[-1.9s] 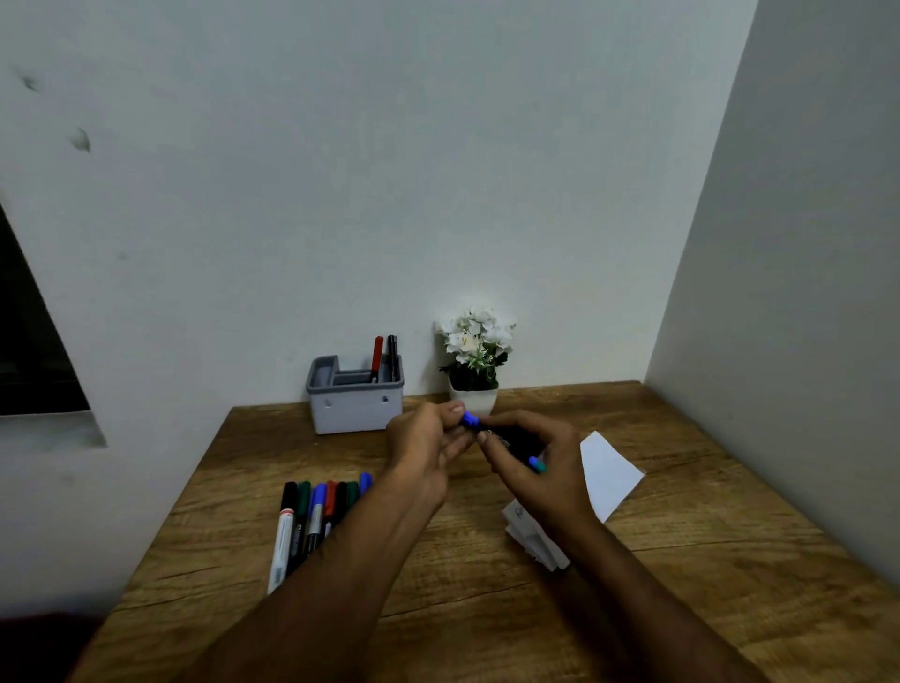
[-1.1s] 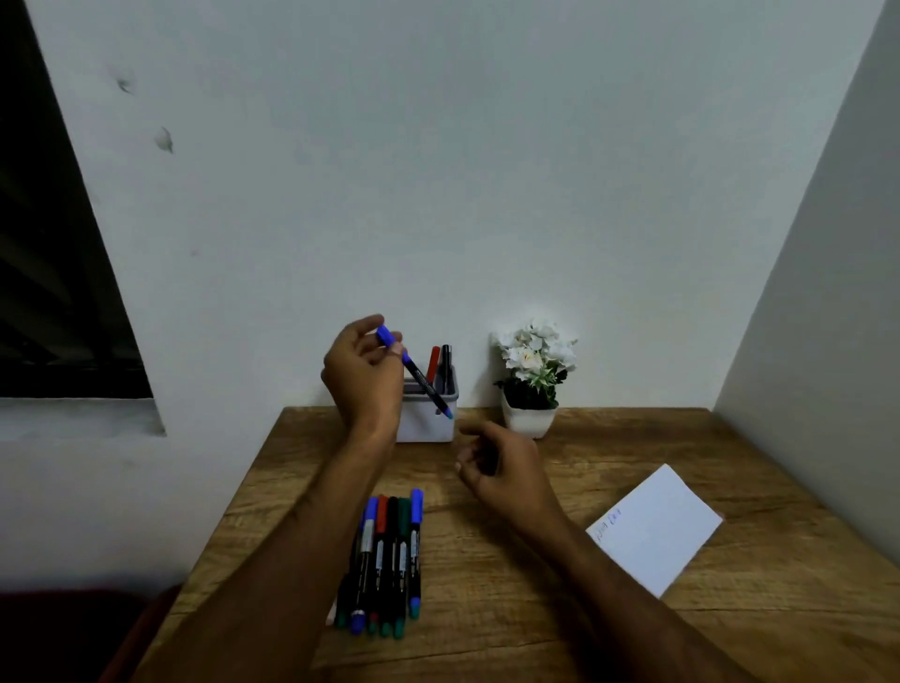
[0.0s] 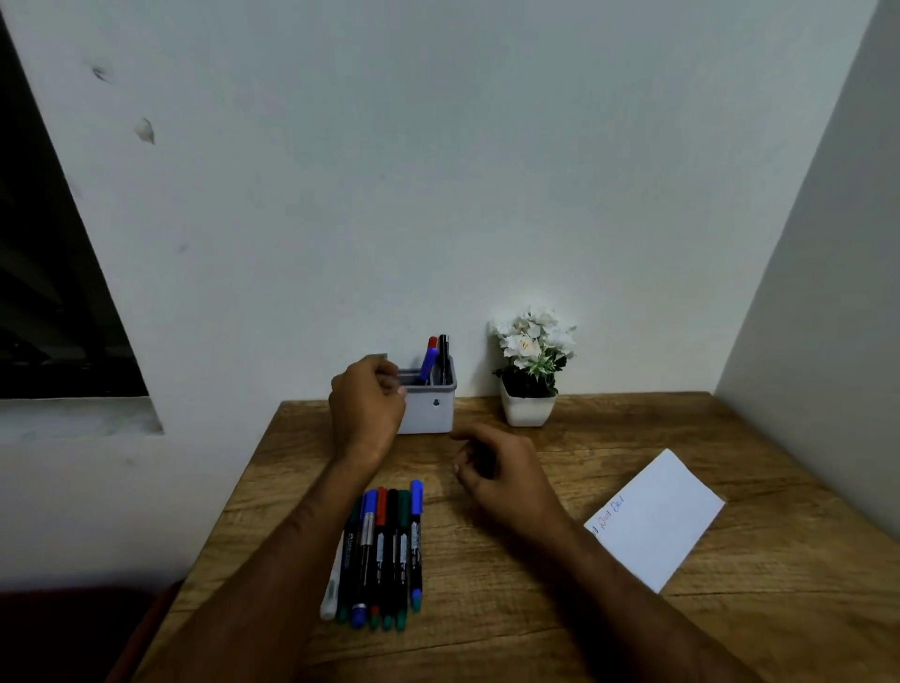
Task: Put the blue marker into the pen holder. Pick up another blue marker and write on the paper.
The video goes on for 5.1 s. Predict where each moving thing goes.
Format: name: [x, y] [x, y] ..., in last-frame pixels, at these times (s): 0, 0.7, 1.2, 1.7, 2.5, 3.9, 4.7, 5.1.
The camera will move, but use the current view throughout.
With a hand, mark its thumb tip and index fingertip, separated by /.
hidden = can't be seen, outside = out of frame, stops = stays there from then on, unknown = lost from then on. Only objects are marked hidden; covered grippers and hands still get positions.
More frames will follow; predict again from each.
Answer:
blue marker: [416, 544] [446, 555] [603, 501] [653, 475] [741, 493] [730, 499] [724, 499] [721, 493]
blue marker cap: [416, 497] [445, 493] [525, 418] [553, 421] hidden [554, 472] stops
left hand: [400, 386]/[395, 372] [463, 468]/[452, 454] [519, 396]/[520, 395] [539, 418]/[548, 402] [566, 464]/[550, 450] [641, 591]/[603, 496] stops
right hand: [462, 463]/[451, 425] [486, 466]/[479, 438] [525, 429]/[523, 427] [565, 429]/[561, 454] [649, 470]/[635, 438] [634, 501]/[635, 505] stops

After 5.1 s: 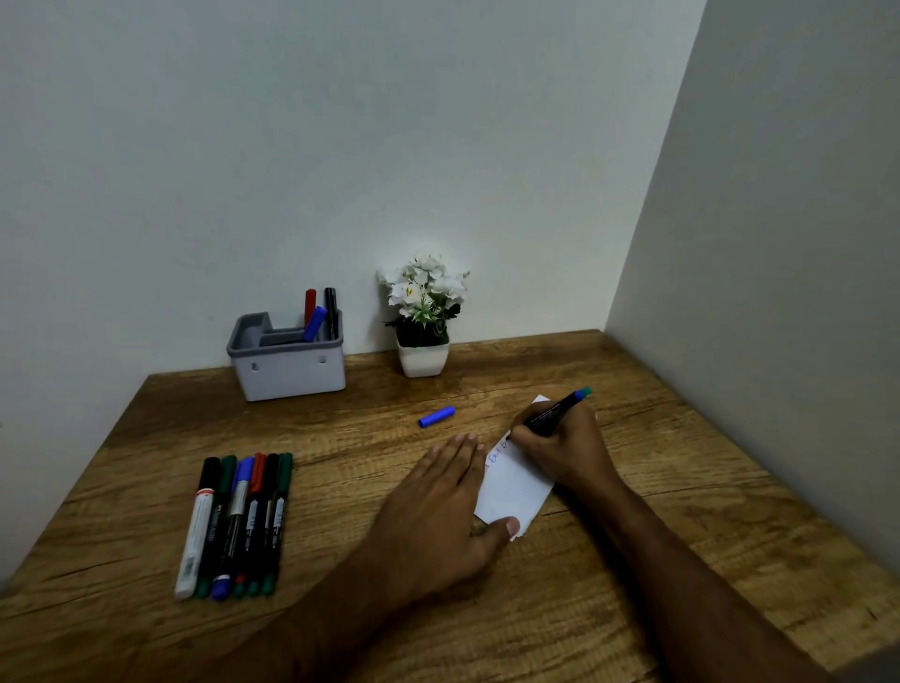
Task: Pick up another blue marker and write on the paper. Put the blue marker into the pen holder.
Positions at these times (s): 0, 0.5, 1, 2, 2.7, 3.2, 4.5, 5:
blue marker: [551, 414] [553, 412] [554, 412] [566, 403] [566, 394] [545, 381] [427, 386] [265, 320]
blue marker cap: [437, 415] [437, 415] [437, 415] [437, 415] [442, 398] [445, 386] [382, 373] [235, 285]
left hand: [516, 516]/[485, 432] [516, 517]/[486, 431] [516, 514]/[486, 431] [518, 500]/[486, 425] [444, 426]/[460, 397] [445, 364]/[439, 362] [371, 367]/[369, 362] [250, 294]/[234, 273]
right hand: [515, 429]/[515, 434] [520, 427]/[522, 435] [518, 424]/[518, 431] [529, 411]/[523, 412] [529, 401]/[523, 406] [499, 382]/[503, 378] [411, 378]/[395, 372] [342, 410]/[335, 371]

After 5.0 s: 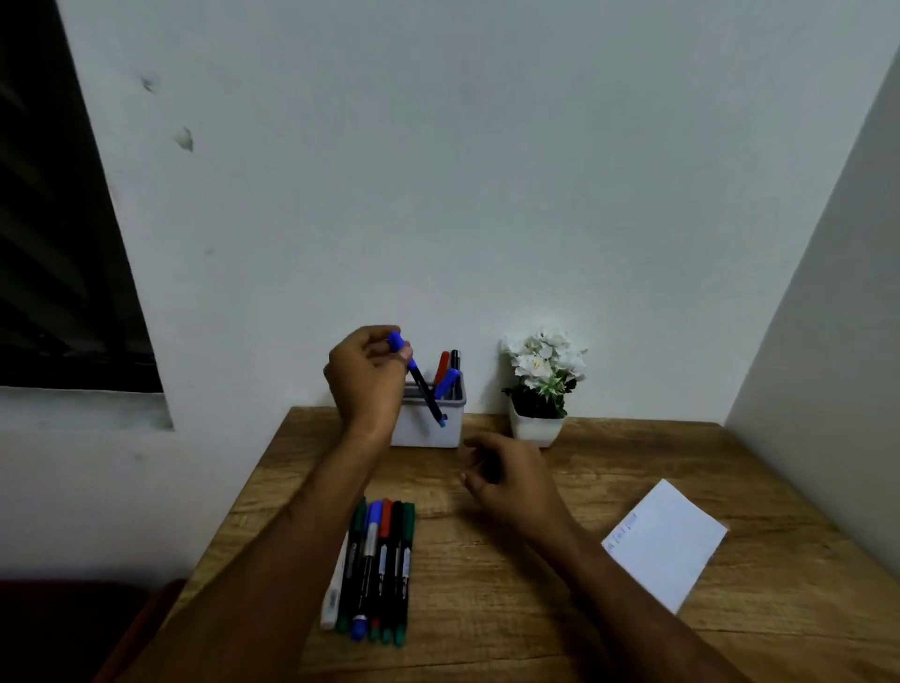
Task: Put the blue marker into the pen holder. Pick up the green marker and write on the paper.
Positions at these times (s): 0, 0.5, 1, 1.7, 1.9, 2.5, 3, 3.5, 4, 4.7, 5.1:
blue marker: [418, 379] [414, 351] [421, 370] [438, 380] stops
blue marker cap: [399, 346] [407, 315] [420, 362] [440, 376] stops
green marker: [405, 572] [405, 572] [405, 572] [405, 572] [405, 572] [413, 583] [499, 541] [584, 514] [662, 529] [756, 499] [745, 496]
green marker cap: [408, 520] [408, 520] [408, 520] [408, 520] [408, 520] [420, 532] [483, 478] [542, 459] [548, 477] [551, 488] [553, 495]
left hand: [408, 354]/[399, 335] [413, 326]/[407, 315] [422, 371]/[416, 357] [430, 499]/[415, 472] [428, 523]/[414, 480] [443, 524]/[436, 482] [485, 453]/[488, 441] [537, 453]/[552, 458] [556, 465]/[550, 467] [575, 479]/[585, 467] [613, 552]/[621, 517]
right hand: [466, 471]/[463, 432] [464, 472]/[456, 436] [467, 474]/[458, 440] [469, 491]/[460, 462] [475, 497]/[467, 468] [491, 498]/[485, 467] [493, 490]/[495, 487] [545, 479]/[549, 491] [623, 494]/[615, 509] [679, 482]/[679, 456] [678, 490]/[676, 491]

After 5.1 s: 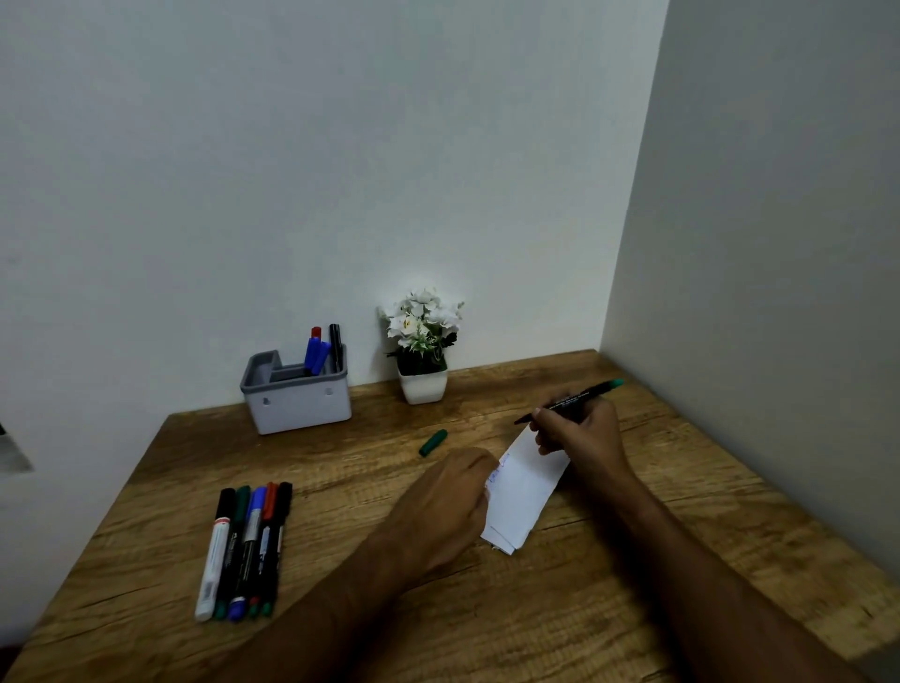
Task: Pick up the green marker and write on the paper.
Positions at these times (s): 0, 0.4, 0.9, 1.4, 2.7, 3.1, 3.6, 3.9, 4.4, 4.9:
green marker: [570, 401] [554, 417] [548, 419] [551, 419] [553, 414] [555, 415] [563, 408] [563, 400] [569, 395] [557, 405]
left hand: [488, 479]/[496, 447] [506, 485]/[499, 442] [514, 502]/[499, 437] [513, 503]/[502, 437] [514, 502]/[503, 438] [514, 502]/[503, 438] [513, 496]/[500, 436] [486, 449]/[483, 411] [440, 439]/[452, 433] [428, 420]/[436, 423]
right hand: [539, 411]/[537, 412] [527, 436]/[518, 431] [518, 439]/[515, 439] [521, 438]/[517, 441] [524, 433]/[521, 435] [524, 432]/[521, 431] [530, 422]/[527, 425] [531, 411]/[529, 420] [534, 406]/[532, 411] [520, 409]/[514, 401]

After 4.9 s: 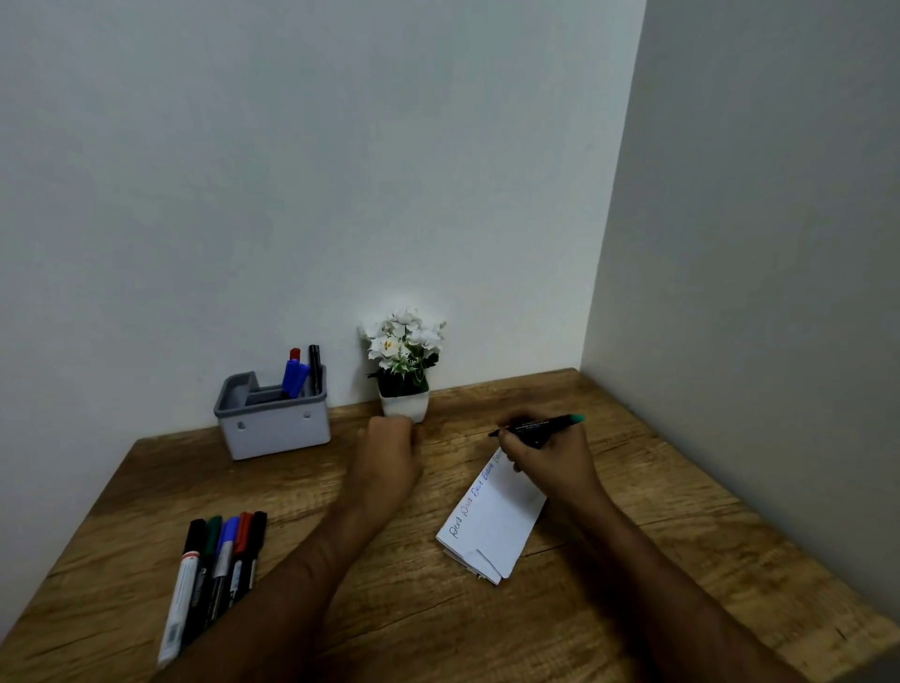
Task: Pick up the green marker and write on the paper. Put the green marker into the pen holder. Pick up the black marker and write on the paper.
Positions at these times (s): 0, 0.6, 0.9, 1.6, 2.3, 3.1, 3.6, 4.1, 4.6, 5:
green marker: [539, 428] [490, 451] [481, 446] [466, 446] [459, 448] [442, 444] [332, 419] [247, 354] [280, 383] [280, 383]
green marker cap: hidden [424, 444] [422, 444] [408, 444] [395, 446] [400, 435] [295, 398] [233, 316] [283, 375] [283, 375]
left hand: [409, 443]/[417, 447] [428, 439]/[421, 437] [422, 438]/[416, 438] [402, 438]/[395, 438] [391, 441]/[384, 442] [391, 429]/[383, 427] [287, 392]/[279, 381] [234, 320]/[229, 299] [257, 378]/[254, 363] [280, 505]/[258, 476]
right hand: [502, 432]/[496, 425] [455, 443]/[443, 434] [444, 443]/[450, 441] [427, 448]/[429, 444] [424, 446]/[424, 442] [415, 438]/[415, 446] [356, 467]/[345, 429] [343, 460]/[327, 436] [346, 462]/[330, 442] [339, 473]/[324, 454]

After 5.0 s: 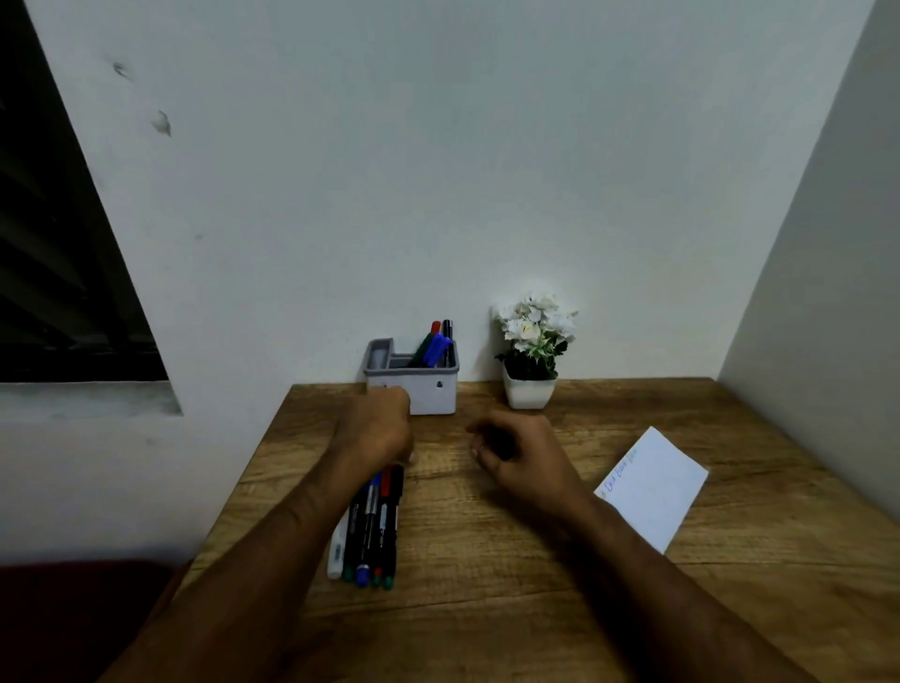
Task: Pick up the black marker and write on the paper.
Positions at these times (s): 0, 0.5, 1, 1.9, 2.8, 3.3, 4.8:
black marker: [391, 527] [415, 525] [590, 475] [716, 441] [717, 431] [702, 427] [701, 423]
black marker cap: [397, 480] [427, 476] [540, 419] hidden [541, 452] stops
left hand: [416, 463]/[398, 433] [456, 466]/[448, 446] [541, 398]/[540, 408] [562, 442]/[547, 440] [614, 495]/[630, 463] [641, 544]/[629, 462] [643, 544]/[630, 465]
right hand: [476, 444]/[463, 424] [497, 449]/[490, 429] [537, 434]/[536, 450] [675, 411]/[653, 397] [652, 441]/[646, 435] [648, 454]/[641, 449] [649, 448]/[645, 447]

